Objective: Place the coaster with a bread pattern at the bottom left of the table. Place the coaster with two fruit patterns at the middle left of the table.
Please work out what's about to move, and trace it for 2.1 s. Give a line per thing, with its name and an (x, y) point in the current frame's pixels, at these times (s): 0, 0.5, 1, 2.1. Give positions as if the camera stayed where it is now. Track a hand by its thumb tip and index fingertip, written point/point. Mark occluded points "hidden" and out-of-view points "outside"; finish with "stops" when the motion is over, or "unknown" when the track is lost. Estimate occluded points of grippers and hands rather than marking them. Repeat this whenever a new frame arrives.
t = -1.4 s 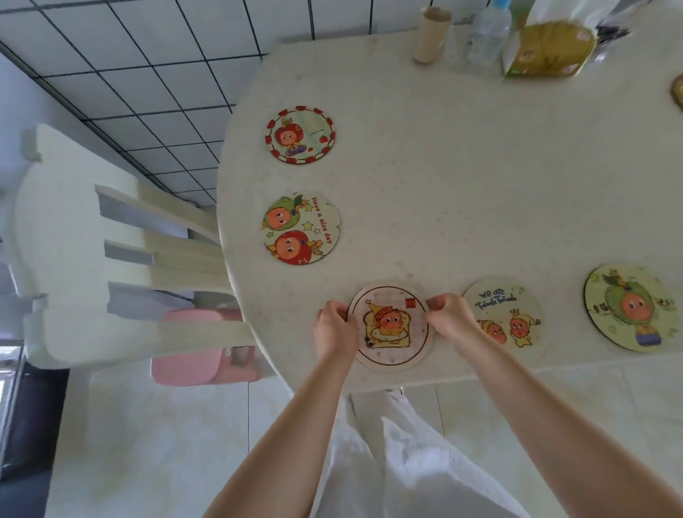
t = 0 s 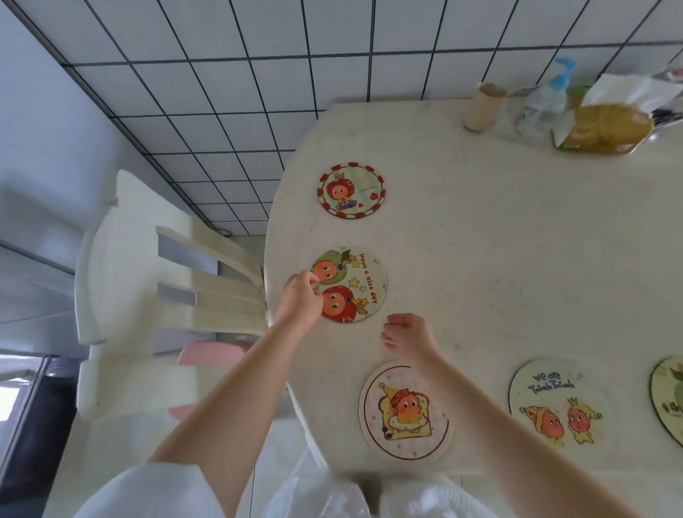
round coaster with two fruit characters: (348, 285) (349, 282) (360, 280) (366, 289)
left hand: (316, 291)/(317, 280) (335, 253)/(330, 240) (331, 272)/(325, 269) (321, 210)/(324, 207)
right hand: (389, 330)/(387, 323) (369, 310)/(371, 309) (391, 268)/(394, 263) (396, 183)/(391, 179)

